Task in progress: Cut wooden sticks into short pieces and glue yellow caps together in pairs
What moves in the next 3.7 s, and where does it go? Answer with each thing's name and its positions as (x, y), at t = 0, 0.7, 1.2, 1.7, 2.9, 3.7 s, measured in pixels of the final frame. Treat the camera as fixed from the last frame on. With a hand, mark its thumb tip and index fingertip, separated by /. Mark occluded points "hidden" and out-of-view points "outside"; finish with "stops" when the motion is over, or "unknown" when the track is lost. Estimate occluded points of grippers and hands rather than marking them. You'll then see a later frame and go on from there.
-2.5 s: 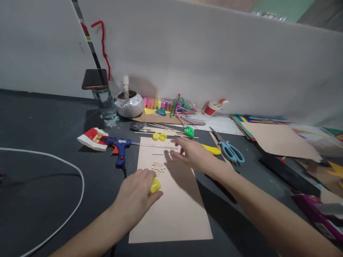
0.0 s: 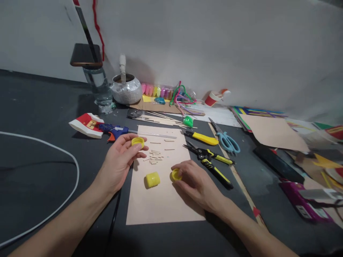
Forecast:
yellow bottle cap: (138, 143) (85, 120) (99, 134) (131, 142) (152, 145) (135, 145)
blue hot glue gun: (116, 131) (118, 133) (118, 120) (201, 88) (215, 145) (205, 141)
left hand: (144, 141)/(138, 136) (78, 112)/(85, 111) (105, 133)/(105, 122) (136, 143)/(136, 133) (153, 148)/(152, 141) (137, 137)/(141, 137)
right hand: (178, 179)/(179, 179) (117, 142)/(129, 143) (116, 130)/(123, 135) (193, 103)/(194, 117) (213, 154)/(200, 153) (204, 148)/(189, 156)

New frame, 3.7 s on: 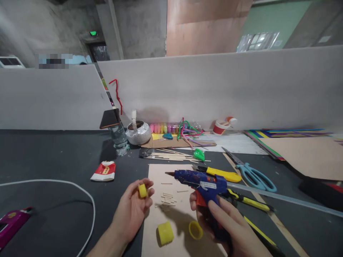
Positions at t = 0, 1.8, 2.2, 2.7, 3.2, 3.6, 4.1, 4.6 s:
yellow bottle cap: (143, 191) hidden (135, 125) (133, 127) (131, 128) (148, 164) hidden hidden
blue hot glue gun: (206, 187) (199, 190) (199, 193) (199, 193) (202, 194) (201, 195) (203, 195) (206, 196)
silver metal kettle: (138, 133) (147, 130) (144, 130) (144, 134) (143, 133) (139, 134) (144, 134) (141, 134)
left hand: (145, 181)/(148, 181) (153, 142)/(151, 136) (144, 122)/(140, 119) (142, 124)/(139, 121) (137, 122)/(134, 120) (150, 154)/(150, 153) (143, 117)/(138, 113) (142, 113)/(138, 109)
right hand: (204, 196)/(195, 204) (194, 205)/(185, 203) (196, 207)/(183, 205) (194, 208)/(186, 210) (195, 208)/(185, 209) (193, 203)/(185, 211) (194, 204)/(183, 205) (194, 208)/(184, 211)

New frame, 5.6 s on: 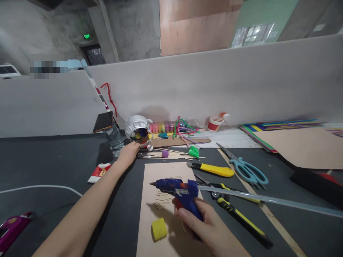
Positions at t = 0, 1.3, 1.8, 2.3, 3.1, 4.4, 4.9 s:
yellow bottle cap: hidden (164, 215) (113, 200) (108, 207) (117, 209) (119, 206) (117, 205)
blue hot glue gun: (182, 191) (181, 176) (116, 165) (115, 170) (126, 172) (126, 171) (125, 169)
purple bottle cap: (165, 153) hidden (167, 168) (154, 152) hidden hidden hidden
white bottle cap: (150, 148) (150, 148) (150, 148) (152, 149) (154, 150) (144, 140) hidden
right hand: (177, 205)/(172, 205) (176, 182)/(172, 188) (161, 172)/(163, 167) (149, 147)/(150, 146) (159, 150)/(161, 147) (149, 148)/(149, 143) (144, 138)/(144, 134)

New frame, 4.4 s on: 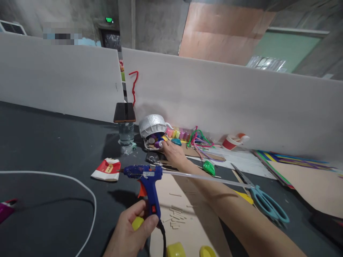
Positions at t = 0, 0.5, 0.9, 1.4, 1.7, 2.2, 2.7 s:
yellow bottle cap: (138, 223) (137, 221) (136, 222) (137, 226) (122, 232) (89, 245) hidden
blue hot glue gun: (147, 178) (147, 176) (146, 176) (147, 178) (125, 178) (70, 178) hidden
silver metal kettle: (153, 128) (152, 125) (152, 123) (170, 123) (160, 150) (130, 170) (130, 170)
pile of colorful bottle caps: (155, 141) (154, 133) (158, 143) (158, 143) (158, 143) (158, 143) (157, 137)
right hand: (162, 152)/(163, 146) (160, 141)/(161, 136) (159, 130)/(160, 126) (183, 109)/(186, 114) (172, 124)/(176, 130) (149, 134)/(152, 133) (149, 145)/(150, 139)

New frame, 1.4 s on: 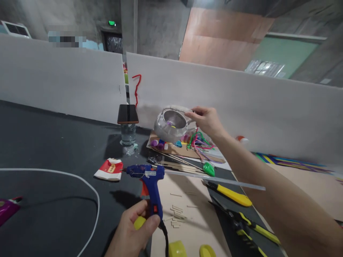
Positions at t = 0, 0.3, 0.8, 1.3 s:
yellow bottle cap: (140, 223) (126, 227) (98, 237) hidden
blue hot glue gun: (150, 177) (129, 176) (80, 175) hidden
silver metal kettle: (171, 125) (162, 151) (132, 170) (132, 170)
right hand: (184, 111)/(187, 116) (173, 126)/(177, 131) (151, 135)/(153, 134) (150, 146)/(151, 140)

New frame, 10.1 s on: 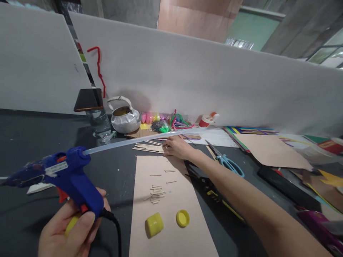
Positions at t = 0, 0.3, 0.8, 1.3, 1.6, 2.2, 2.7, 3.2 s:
yellow bottle cap: (72, 226) (72, 225) (82, 229) (91, 232) (96, 233) (120, 211) (114, 210) (115, 210)
blue hot glue gun: (65, 175) (66, 172) (80, 173) (93, 174) (100, 174) (126, 157) (119, 163) (120, 162)
bunch of long wooden sticks: (153, 147) (156, 143) (163, 145) stops
yellow utility knife: hidden (197, 163) (200, 164) (215, 159) (224, 167) stops
black and yellow cutting pliers: (210, 189) (210, 189) (210, 189) (210, 189) (212, 191) (226, 191) (239, 191) (239, 191)
short wooden stick piece: hidden hidden hidden (186, 160) (186, 160) (186, 160) (181, 165) (179, 153)
right hand: (163, 151)/(162, 145) (167, 147)/(166, 143) (199, 160)/(199, 156) (212, 164)/(215, 160) (220, 193)/(220, 184) (204, 174)/(206, 169) (181, 168)/(181, 163) (178, 157)/(179, 153)

